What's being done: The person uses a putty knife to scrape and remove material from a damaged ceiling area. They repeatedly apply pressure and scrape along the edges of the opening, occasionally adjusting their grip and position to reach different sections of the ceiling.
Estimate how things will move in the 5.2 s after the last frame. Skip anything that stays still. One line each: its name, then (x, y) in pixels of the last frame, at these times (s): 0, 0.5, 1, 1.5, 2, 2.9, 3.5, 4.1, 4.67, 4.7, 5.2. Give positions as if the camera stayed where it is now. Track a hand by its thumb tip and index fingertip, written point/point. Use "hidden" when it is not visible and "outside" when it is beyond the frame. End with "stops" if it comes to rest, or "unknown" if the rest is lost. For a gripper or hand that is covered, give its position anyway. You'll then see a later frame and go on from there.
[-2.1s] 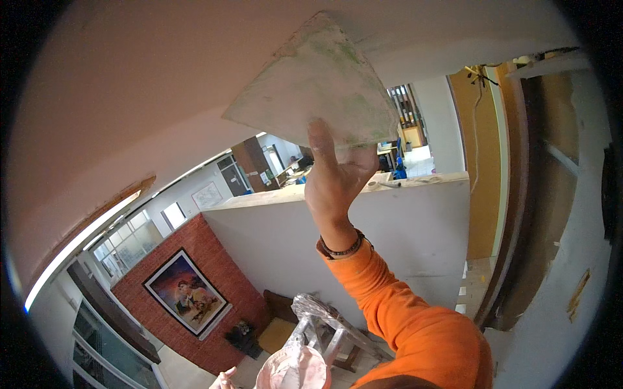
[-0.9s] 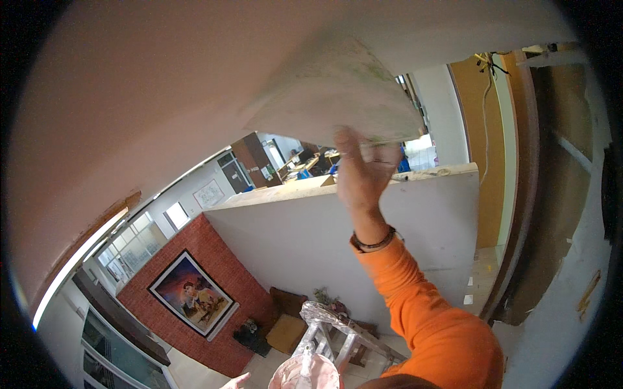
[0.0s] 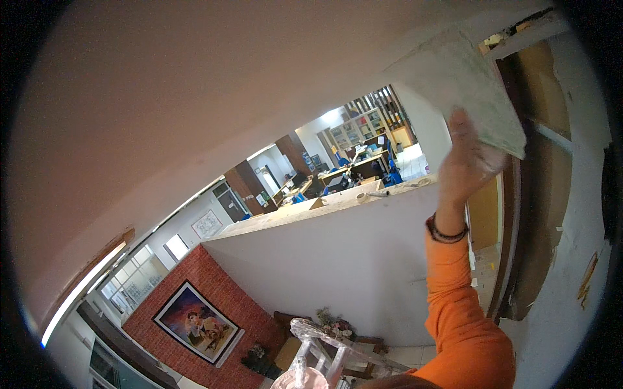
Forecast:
wide flat greenish plastic putty scraper: (458, 89) (416, 42) (301, 179) (213, 148) (451, 43) (529, 20) (386, 86) (346, 76) (272, 174) (261, 176) (282, 134)
right hand: (451, 111)/(471, 103) (412, 61)/(424, 43) (309, 188)/(313, 177) (223, 186)/(237, 165) (453, 64)/(469, 57) (532, 40)/(540, 46) (390, 121)/(399, 84) (338, 93)/(355, 71) (310, 181)/(302, 170) (300, 184)/(288, 173) (314, 166)/(319, 136)

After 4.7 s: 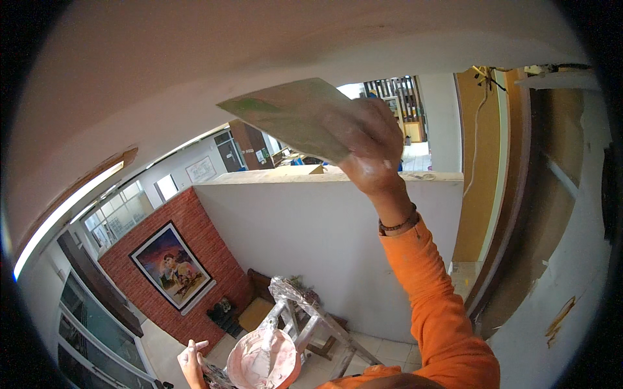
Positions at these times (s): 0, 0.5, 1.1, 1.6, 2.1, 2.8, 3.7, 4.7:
wide flat greenish plastic putty scraper: (294, 115) (334, 76) (566, 93) (282, 116) (329, 61) (270, 111) (311, 76) (317, 82)
right hand: (330, 134)/(326, 117) (354, 117)/(373, 87) (544, 112)/(562, 116) (305, 138)/(300, 119) (334, 83)/(338, 78) (298, 128)/(293, 110) (352, 92)/(347, 76) (346, 108)/(355, 92)

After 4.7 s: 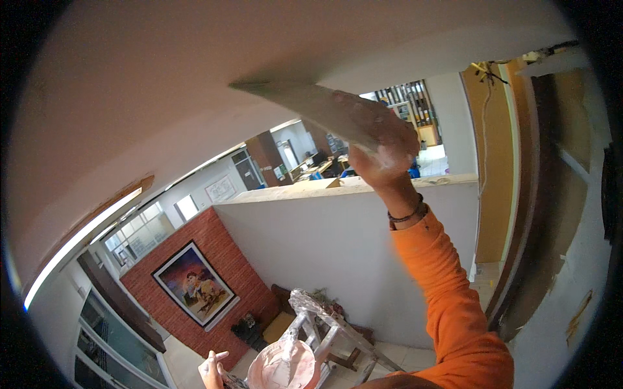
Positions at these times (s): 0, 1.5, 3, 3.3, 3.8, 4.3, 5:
wide flat greenish plastic putty scraper: (311, 105) (562, 48) hidden hidden (526, 27) hidden (419, 262)
right hand: (342, 126)/(347, 111) (563, 72)/(566, 69) unknown

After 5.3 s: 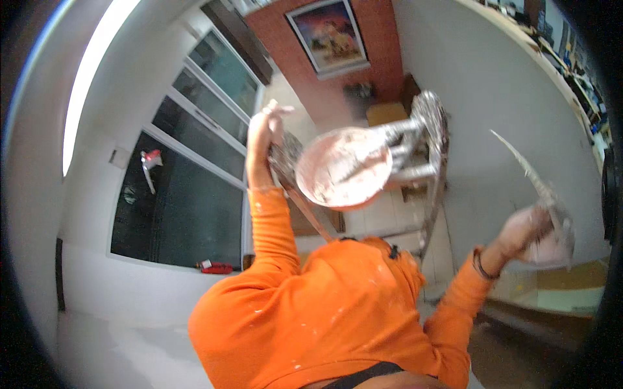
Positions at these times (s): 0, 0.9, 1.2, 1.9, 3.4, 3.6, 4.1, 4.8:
wide flat greenish plastic putty scraper: (538, 190) (350, 170) (355, 168) (355, 168) hidden hidden hidden hidden
left hand: (274, 104)/(292, 111) (271, 106)/(290, 109) (246, 119)/(260, 114) (303, 101)/(309, 90) unknown
right hand: (550, 204)/(572, 212) (369, 192)/(356, 186) (400, 195)/(396, 183) (594, 143)/(599, 139) unknown

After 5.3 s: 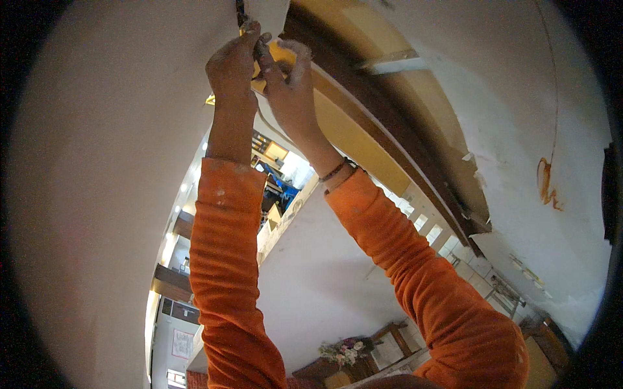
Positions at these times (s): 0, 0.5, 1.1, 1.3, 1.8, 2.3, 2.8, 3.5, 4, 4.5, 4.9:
plaster-stained utility knife: (263, 51) (268, 61) (263, 50) (256, 45) (258, 49) (264, 54) (259, 46) (265, 62) (264, 52) (320, 108) (432, 200)
left hand: (255, 28)/(259, 35) (253, 37)/(260, 42) (266, 45)/(247, 41) (272, 45)/(247, 39) (265, 44)/(257, 33) (267, 44)/(259, 33) (262, 41)/(262, 38) (259, 43)/(259, 39) (251, 40)/(263, 39) (261, 27)/(254, 19) (273, 21)/(253, 8)
right hand: (265, 62)/(271, 45) (257, 65)/(268, 53) (263, 69)/(269, 58) (265, 65)/(265, 55) (265, 63)/(264, 58) (260, 63)/(263, 55) (258, 63)/(262, 55) (256, 66)/(268, 52) (258, 62)/(269, 53) (320, 121)/(329, 108) (431, 208)/(438, 199)

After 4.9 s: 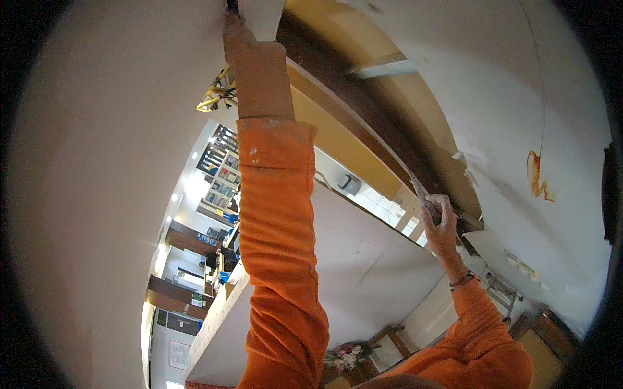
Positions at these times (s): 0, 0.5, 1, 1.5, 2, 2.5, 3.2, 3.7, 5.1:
plaster-stained utility knife: (425, 199) (439, 212) (434, 217) (439, 221) (439, 224) (437, 224) (425, 225) stops
left hand: (266, 24)/(245, 12) (276, 33)/(259, 11) (255, 21)/(245, 16) (239, 17)/(240, 14) (258, 25)/(260, 21) (249, 25)/(247, 17) (266, 47)/(253, 19) (275, 36)/(252, 20) (264, 32)/(246, 20)
right hand: (425, 208)/(431, 199) (436, 221)/(441, 214) (434, 225)/(439, 219) (438, 226)/(444, 219) (437, 230)/(442, 223) (433, 231)/(446, 216) (430, 230)/(436, 221) (427, 232)/(431, 228) (426, 231)/(430, 227)

